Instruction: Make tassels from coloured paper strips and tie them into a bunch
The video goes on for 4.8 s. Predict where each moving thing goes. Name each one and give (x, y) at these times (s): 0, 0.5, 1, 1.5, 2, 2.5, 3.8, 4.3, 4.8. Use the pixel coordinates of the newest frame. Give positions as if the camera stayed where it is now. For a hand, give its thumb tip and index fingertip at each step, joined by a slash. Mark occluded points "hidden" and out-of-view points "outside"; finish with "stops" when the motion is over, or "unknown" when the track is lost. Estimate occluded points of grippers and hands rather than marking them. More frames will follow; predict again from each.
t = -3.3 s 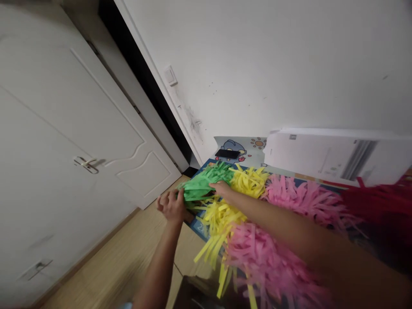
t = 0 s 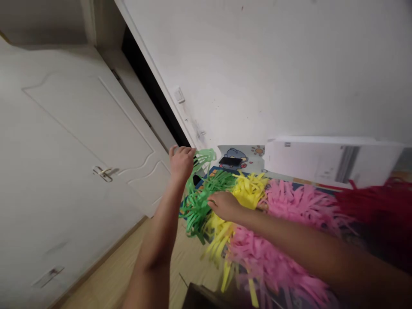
green fringed paper tassel: (196, 160) (307, 179) outside outside outside outside outside outside outside
left hand: (191, 155)/(195, 151) (288, 186)/(301, 175) outside outside outside outside outside outside outside

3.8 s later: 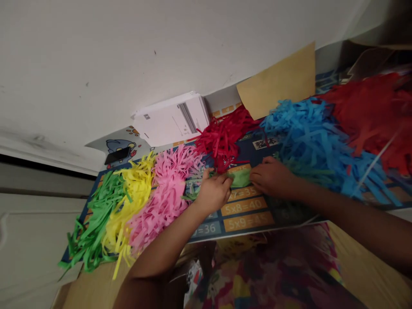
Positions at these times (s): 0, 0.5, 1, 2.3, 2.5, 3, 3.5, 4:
left hand: (230, 188)/(231, 182) (231, 183)/(230, 184) (227, 187)/(227, 187) (234, 187)/(231, 184) (230, 182)/(230, 178) (222, 181)/(224, 183) (221, 178)/(219, 181) (226, 182)/(231, 179)

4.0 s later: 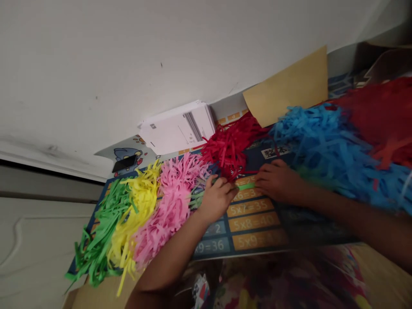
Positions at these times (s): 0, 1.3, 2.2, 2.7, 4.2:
green fringed paper tassel: (246, 186) (247, 192) (244, 189) (270, 235) (234, 233)
left hand: (234, 193)/(239, 190) (234, 198)/(234, 199) (242, 201)/(248, 196) (237, 224)/(252, 220) (217, 192)/(220, 201)
right hand: (256, 184)/(257, 186) (261, 187)/(263, 189) (252, 191)/(253, 194) (248, 221)/(254, 225) (269, 141)/(267, 143)

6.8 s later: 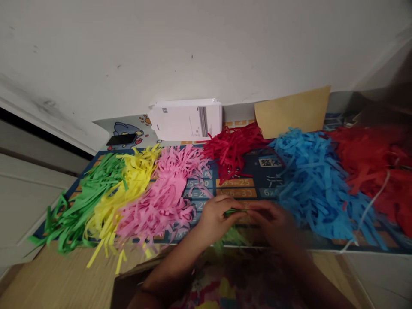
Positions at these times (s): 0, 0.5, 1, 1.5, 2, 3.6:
green fringed paper tassel: (233, 230) (236, 242) (243, 237) (242, 232) (250, 251) outside
white string: (370, 206) (370, 206) (370, 206) (384, 203) (338, 273) hidden
left hand: (247, 214)/(245, 211) (245, 215)/(250, 217) (252, 214)/(250, 215) (246, 210)/(249, 212) (279, 242)/(274, 248) outside
right hand: (250, 210)/(248, 209) (257, 214)/(252, 214) (284, 200)/(279, 195) outside (274, 231)/(272, 237) outside

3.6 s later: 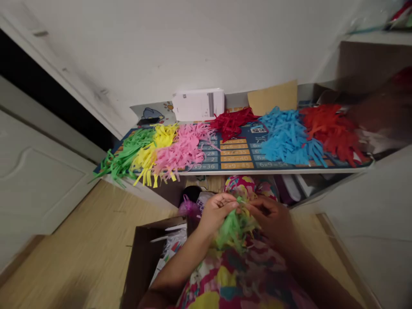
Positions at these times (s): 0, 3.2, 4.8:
green fringed paper tassel: (233, 223) (267, 181) hidden
bunch of multicoloured paper tassels: (246, 225) (262, 199) (318, 212)
white string: (247, 204) (288, 189) hidden
left hand: (239, 204)/(234, 203) (252, 226)/(253, 214) (278, 236)/(281, 225)
right hand: (246, 205)/(246, 212) (296, 183)/(297, 192) unknown

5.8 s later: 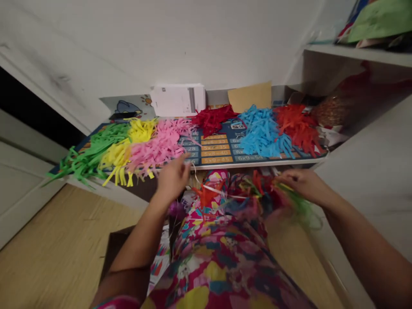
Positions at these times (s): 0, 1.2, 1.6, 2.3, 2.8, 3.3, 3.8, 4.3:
green fringed paper tassel: (299, 204) (263, 218) (257, 216) (209, 182) (247, 189) (232, 217) (232, 221) (188, 199)
bunch of multicoloured paper tassels: (248, 196) (234, 201) (240, 200) (221, 200) (238, 219) (242, 232) (248, 231) (211, 216)
white string: (209, 187) (249, 232) (250, 232) (273, 204) (285, 203) (295, 207) (300, 205) (299, 212)
left hand: (195, 168)/(195, 164) (239, 218)/(237, 227) (251, 246)/(257, 232) (251, 207)/(242, 197) (256, 203)/(248, 204) (255, 228)/(258, 209) (263, 216)/(253, 212) (212, 187)/(199, 195)
right hand: (274, 183)/(279, 191) (262, 227)/(261, 236) (253, 236)/(258, 250) (309, 211)/(311, 226) (325, 207)/(321, 220) (339, 204)/(332, 217) (365, 199)/(353, 214) outside

